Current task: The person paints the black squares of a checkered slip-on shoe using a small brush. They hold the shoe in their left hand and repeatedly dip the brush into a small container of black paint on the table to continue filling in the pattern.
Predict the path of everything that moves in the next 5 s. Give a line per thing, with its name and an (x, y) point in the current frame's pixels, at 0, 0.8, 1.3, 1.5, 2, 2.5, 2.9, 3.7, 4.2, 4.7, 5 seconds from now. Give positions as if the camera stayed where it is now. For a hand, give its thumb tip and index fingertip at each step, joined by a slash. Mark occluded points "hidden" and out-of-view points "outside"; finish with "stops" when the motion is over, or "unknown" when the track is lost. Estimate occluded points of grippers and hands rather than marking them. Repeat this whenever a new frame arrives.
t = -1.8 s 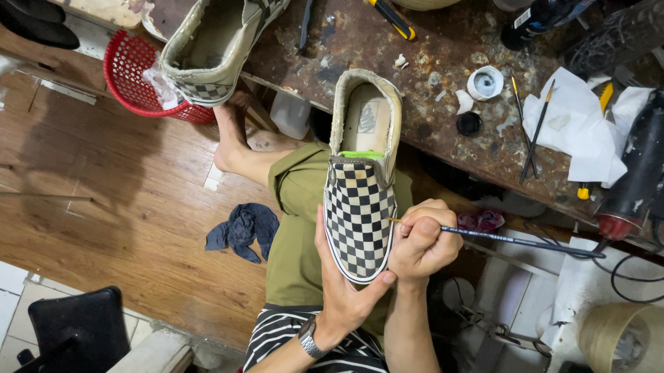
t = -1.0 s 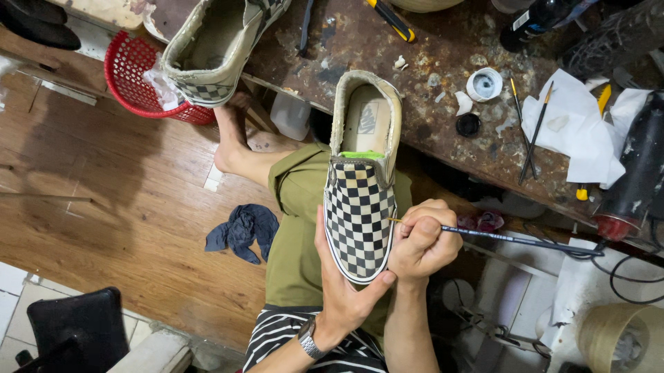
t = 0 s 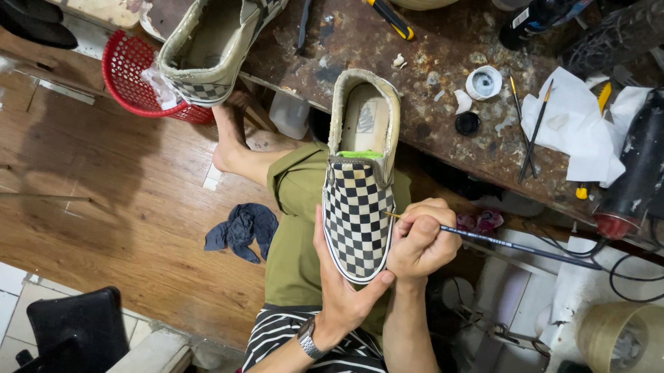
checkered slip-on shoe: (360, 178) (360, 179) (361, 179) (360, 178) (360, 178) (359, 178) (358, 182) (251, 217) (362, 255) (344, 259) (356, 256)
thin blue-handled paintbrush: (494, 240) (494, 236) (495, 237) (493, 235) (492, 235) (492, 232) (509, 246) (595, 278) (557, 201) (555, 176) (557, 138)
left hand: (389, 276)/(317, 210) (388, 276)/(316, 210) (389, 275)/(316, 209) (389, 275)/(317, 209) (389, 276)/(316, 210) (388, 276)/(315, 210) (399, 288)/(313, 210) (129, 244)/(115, 146) (340, 169)/(366, 172) (298, 143)/(369, 159) (371, 164)/(384, 175)
right hand: (431, 212)/(409, 224) (431, 214)/(409, 227) (431, 214)/(411, 228) (431, 214)/(410, 227) (430, 213)/(408, 227) (429, 213)/(408, 228) (489, 231)/(458, 235) (586, 271)/(552, 241) (537, 187)/(525, 175) (529, 153)/(516, 143) (524, 128)/(544, 126)

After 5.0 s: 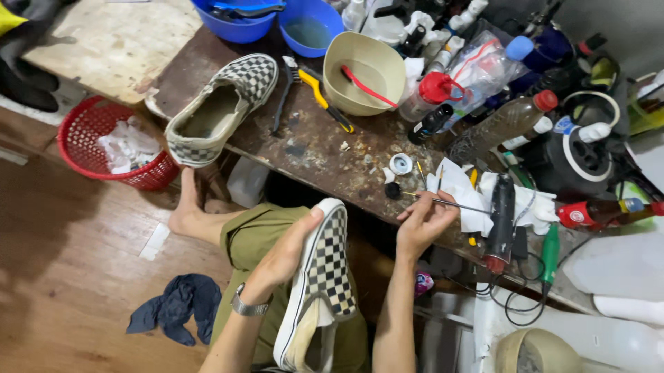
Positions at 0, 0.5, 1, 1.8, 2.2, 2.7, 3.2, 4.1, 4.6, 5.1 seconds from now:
checkered slip-on shoe: (317, 288) (337, 286) (337, 284) (338, 287) (339, 283) (345, 278) stops
thin blue-handled paintbrush: (448, 203) (446, 201) (443, 198) (439, 298) (416, 322) (417, 327) stops
left hand: (330, 213)/(337, 226) (329, 222)/(336, 209) (335, 221)/(347, 216) (331, 226)/(338, 222) (336, 220)/(340, 235) (342, 222)/(346, 232) stops
right hand: (428, 196)/(440, 196) (417, 194)/(429, 192) (415, 193)/(425, 191) (406, 281)/(399, 275) (401, 304)/(391, 300) (395, 301)/(386, 303) (394, 304)/(386, 306) stops

